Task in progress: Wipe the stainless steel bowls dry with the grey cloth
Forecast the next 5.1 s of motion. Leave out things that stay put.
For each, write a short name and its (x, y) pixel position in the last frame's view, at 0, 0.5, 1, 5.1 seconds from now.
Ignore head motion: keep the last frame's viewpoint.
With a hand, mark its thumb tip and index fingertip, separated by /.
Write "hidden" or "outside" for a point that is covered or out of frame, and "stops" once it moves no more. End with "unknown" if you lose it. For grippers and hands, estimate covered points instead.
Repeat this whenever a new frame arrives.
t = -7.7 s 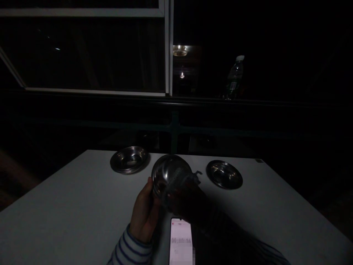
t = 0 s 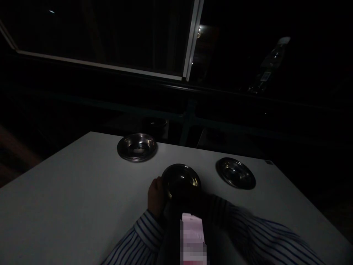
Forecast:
left hand: (160, 177)/(165, 186) (152, 176)/(164, 180) (157, 176)/(166, 180) (167, 188)/(166, 190)

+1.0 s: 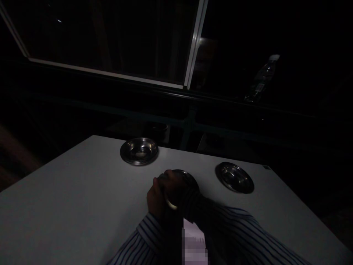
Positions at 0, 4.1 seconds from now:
left hand: (159, 179)/(168, 184) (169, 191)/(168, 193)

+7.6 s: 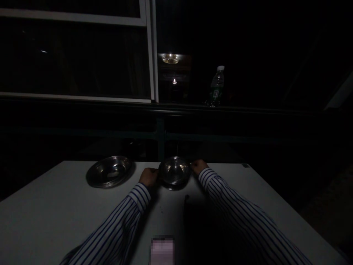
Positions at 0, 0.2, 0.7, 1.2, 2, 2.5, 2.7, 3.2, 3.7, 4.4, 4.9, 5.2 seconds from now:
small steel bowl: (174, 171) (174, 174) (174, 176) (192, 175) (211, 178) (212, 180) stops
grey cloth: (195, 214) (195, 214) (195, 214) (195, 214) (195, 214) (201, 230) (211, 238) (212, 244) hidden hidden hidden hidden
left hand: (159, 172)/(162, 177) (159, 175)/(161, 182) (158, 175)/(162, 179) (179, 173)/(181, 178) (186, 179)/(187, 181) (197, 237)/(193, 216) (203, 238)/(203, 220) (168, 220)/(169, 220) (105, 219)/(110, 218) (85, 184)/(89, 182) (90, 177)/(96, 177) (93, 178)/(96, 180)
right hand: (191, 167)/(189, 169) (188, 170)/(187, 172) (189, 174)/(188, 177) (208, 172)/(205, 176) (228, 184)/(224, 182) unknown

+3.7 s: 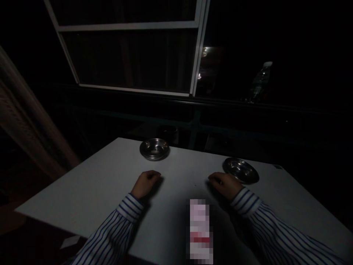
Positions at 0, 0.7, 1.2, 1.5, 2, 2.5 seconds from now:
large steel bowl: (154, 149) (154, 149) (155, 150) (155, 149) (153, 144) (168, 147)
left hand: (161, 175)/(162, 176) (140, 152)/(140, 153) (141, 149)/(143, 151) (144, 150)/(144, 152) (139, 145)/(138, 143) (155, 148)/(155, 146)
right hand: (212, 180)/(208, 180) (173, 148)/(171, 149) (169, 145)/(167, 146) (169, 146)/(166, 147) (168, 142)/(167, 141) (186, 142)/(186, 141)

